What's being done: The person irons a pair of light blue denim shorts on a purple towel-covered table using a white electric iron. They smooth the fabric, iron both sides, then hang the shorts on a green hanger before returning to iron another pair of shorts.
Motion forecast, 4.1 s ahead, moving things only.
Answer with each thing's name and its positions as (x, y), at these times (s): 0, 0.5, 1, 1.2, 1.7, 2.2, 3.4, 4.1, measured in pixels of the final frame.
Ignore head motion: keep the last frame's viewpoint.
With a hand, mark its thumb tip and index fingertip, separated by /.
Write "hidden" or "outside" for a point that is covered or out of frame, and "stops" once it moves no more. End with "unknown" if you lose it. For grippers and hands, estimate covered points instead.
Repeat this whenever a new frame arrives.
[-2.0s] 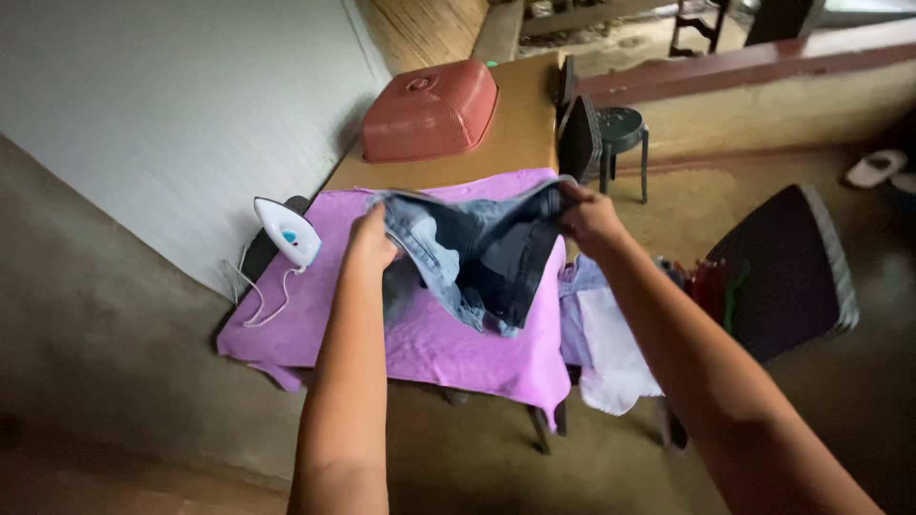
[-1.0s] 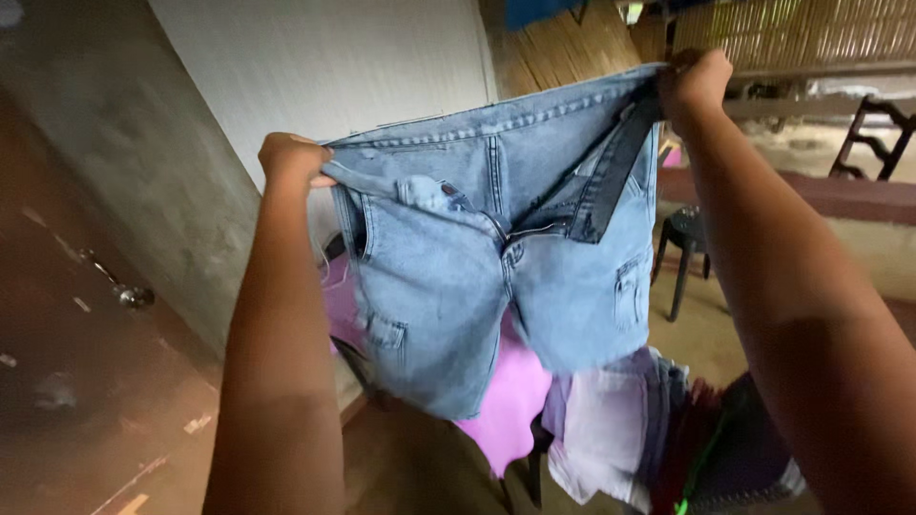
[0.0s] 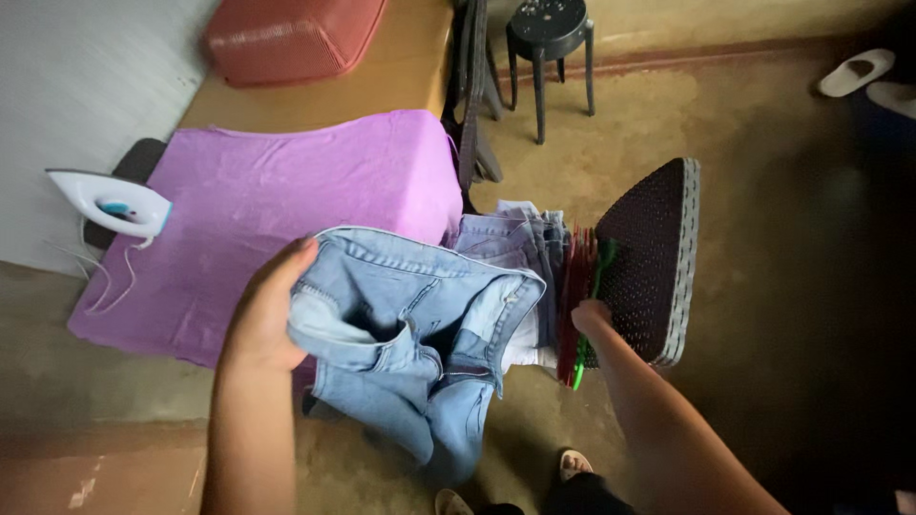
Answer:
light blue denim cargo shorts: (411, 343) (413, 334) (380, 364) (362, 374) (263, 364) (226, 358) (307, 371) (268, 354)
green plastic hanger: (594, 298) (615, 279) hidden hidden hidden hidden hidden hidden
left hand: (310, 242)/(329, 238) (306, 221)/(330, 221) (273, 189)/(300, 191) (188, 149)/(233, 163) outside outside outside outside
right hand: (577, 313)/(575, 319) (593, 302)/(596, 302) (639, 183)/(648, 153) (489, 201)/(498, 181) (413, 160)/(415, 133) (371, 44)/outside (389, 203)/(390, 204) (354, 335)/(363, 320)

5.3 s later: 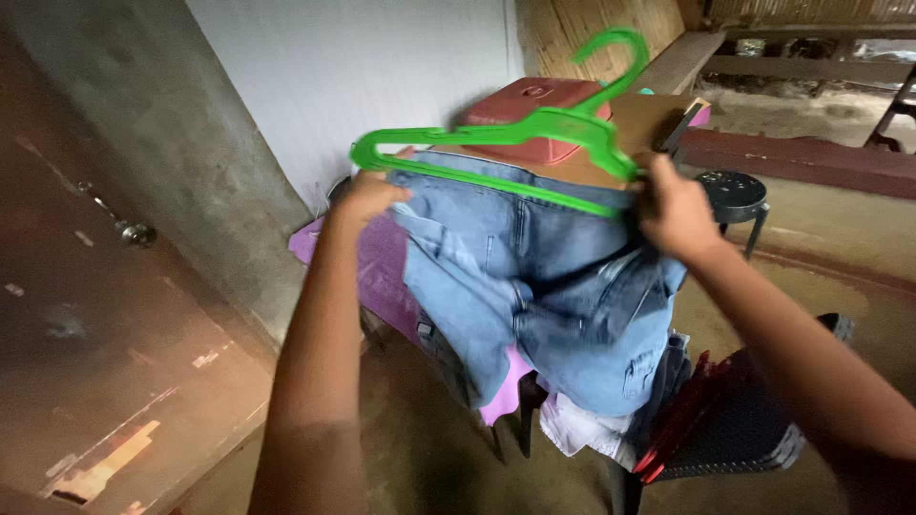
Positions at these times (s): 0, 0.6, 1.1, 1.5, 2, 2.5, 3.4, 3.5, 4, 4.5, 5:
light blue denim cargo shorts: (532, 286) (539, 291) (574, 302) (549, 298) (494, 293) (474, 307) (544, 294) (547, 295) (564, 305) (550, 312) (553, 313)
green plastic hanger: (522, 146) (549, 168) (553, 162) (555, 153) (625, 86) (604, 84) (489, 77) (512, 81) (542, 191) (528, 209) (541, 208)
left hand: (412, 198)/(413, 155) (384, 184)/(368, 180) (433, 219)/(434, 210) (449, 192)/(429, 167) (469, 148)/(457, 121) (446, 159)/(444, 130) (394, 205)/(382, 184) (402, 203)/(396, 183) (413, 241)/(417, 222) (433, 233)/(441, 219) (449, 201)/(442, 193)
right hand: (639, 191)/(640, 165) (664, 187)/(668, 176) (668, 184)/(668, 157) (666, 166)/(674, 149) (572, 298)/(584, 257) (562, 360)/(555, 302) (713, 178)/(696, 182) (705, 199)/(699, 209) (717, 165)/(719, 174) (661, 229)/(665, 210) (590, 238)/(609, 220)

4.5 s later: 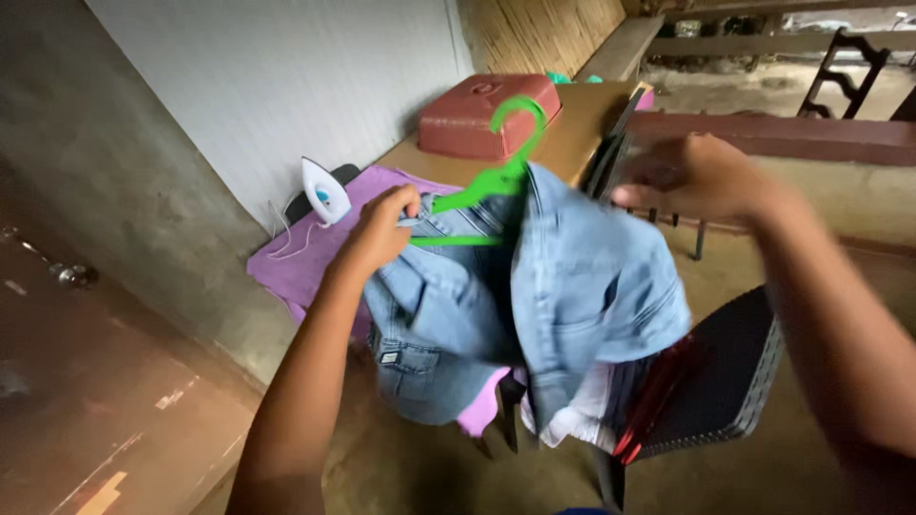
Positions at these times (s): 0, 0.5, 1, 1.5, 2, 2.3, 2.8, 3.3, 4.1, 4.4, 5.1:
light blue denim cargo shorts: (522, 293) (526, 294) (541, 257) (545, 253) (557, 248) (547, 246) (547, 234) (514, 294) (517, 302) (522, 315) (478, 255)
green plastic hanger: (494, 193) (507, 191) (534, 145) (546, 126) (532, 122) (527, 145) (550, 122) (515, 156) (539, 194) (551, 202) (493, 122)
left hand: (401, 223)/(408, 209) (415, 190)/(408, 183) (363, 195)/(361, 170) (448, 320)/(465, 304) (369, 172)/(371, 146) (326, 142)/(332, 120) (499, 241)/(498, 241) (474, 180)/(454, 172) (475, 208)/(458, 168) (505, 232)/(474, 188) (461, 149)/(428, 128)
right hand: (621, 204)/(624, 185) (555, 217)/(572, 199) (584, 173)/(617, 168) (594, 148)/(615, 132) (584, 149)/(612, 145) (586, 163)/(618, 160) (588, 153)/(605, 130) (548, 148)/(585, 121) (547, 160)/(549, 141) (542, 125)/(557, 123) (601, 242)/(606, 228)

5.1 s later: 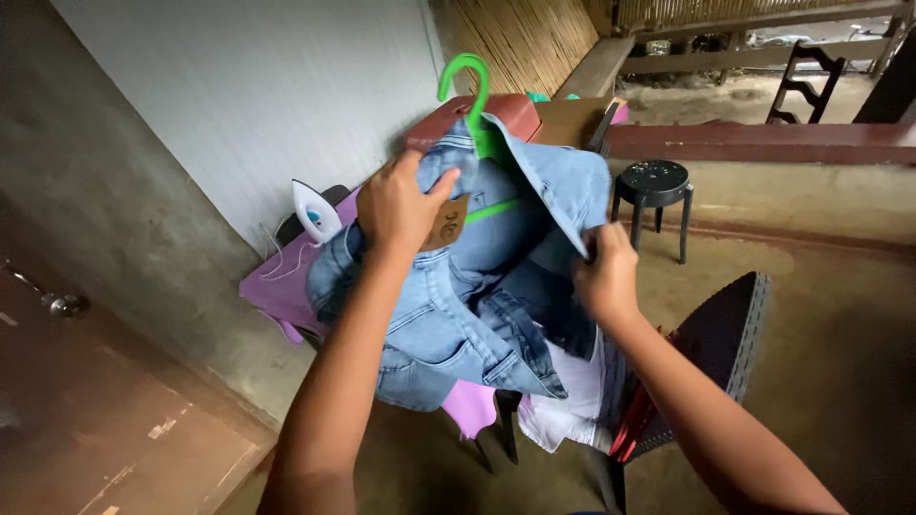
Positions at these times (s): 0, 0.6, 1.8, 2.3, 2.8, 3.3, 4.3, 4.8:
light blue denim cargo shorts: (472, 272) (479, 298) (532, 423) outside outside outside outside outside
green plastic hanger: (484, 146) (460, 168) (579, 325) (777, 510) outside outside outside outside
left hand: (454, 171)/(422, 153) (440, 199)/(408, 184) (467, 459)/(424, 454) outside outside outside outside outside
right hand: (588, 256)/(592, 243) (568, 274)/(567, 271) (593, 401)/(634, 406) outside outside outside outside outside

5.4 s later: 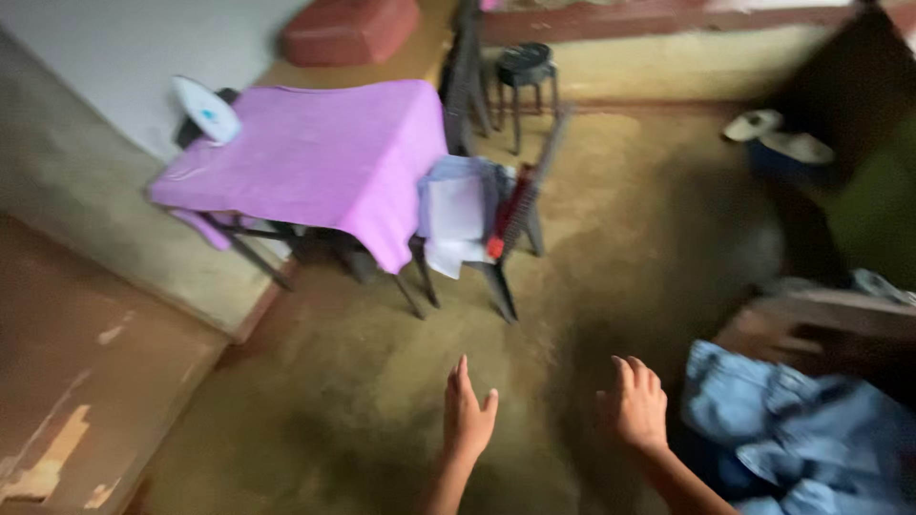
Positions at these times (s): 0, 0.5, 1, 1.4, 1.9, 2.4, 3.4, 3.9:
light blue jeans with white pocket lining: (458, 210) (458, 210) (458, 210) (458, 210) (435, 196) (428, 190) (365, 93) (369, 100)
left hand: (493, 391)/(459, 357) (395, 283)/(355, 260) (368, 188)/(352, 187) (384, 157)/(382, 161) (414, 142)/(409, 156) (381, 130)/(387, 130) outside (282, 57)/(280, 27)
right hand: (601, 394)/(618, 356) (515, 275)/(533, 245) (424, 181)/(434, 165) (440, 184)/(456, 178) (425, 170)/(431, 176) (444, 151)/(471, 143) (308, 13)/outside outside

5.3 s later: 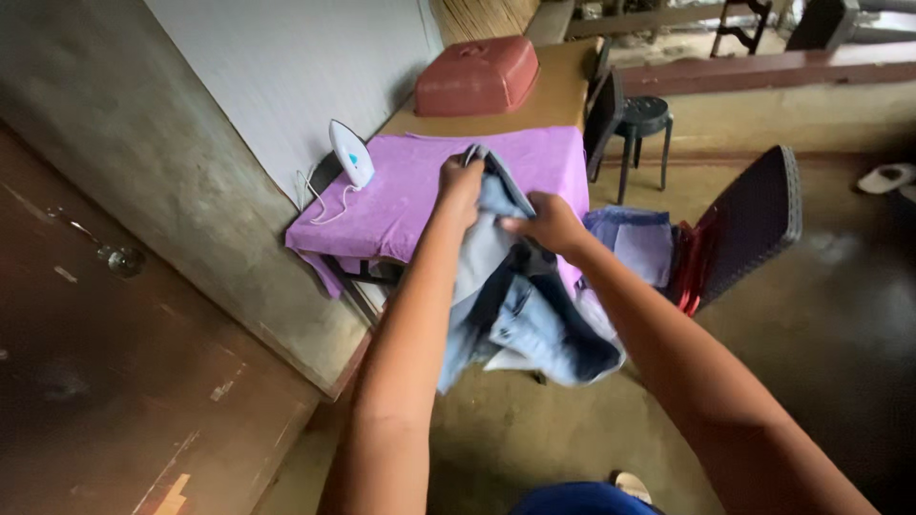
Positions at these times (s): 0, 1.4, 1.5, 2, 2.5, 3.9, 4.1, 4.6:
light blue jeans with white pocket lining: (515, 286) (535, 276) (542, 284) (567, 293) (553, 296) (513, 280) (519, 254) (534, 250)
left hand: (482, 162)/(480, 159) (498, 174)/(439, 134) (531, 233)/(458, 168) (489, 251)/(493, 246) (510, 224)/(521, 232) (396, 218)/(428, 221) (381, 229)/(405, 228) (361, 238)/(367, 240)
right hand: (500, 228)/(512, 209) (548, 200)/(548, 197) (542, 196)/(539, 204) (603, 200)/(603, 179) (555, 259)/(560, 259) (609, 217)/(597, 198) (665, 171)/(663, 145) (729, 125)/(751, 102)

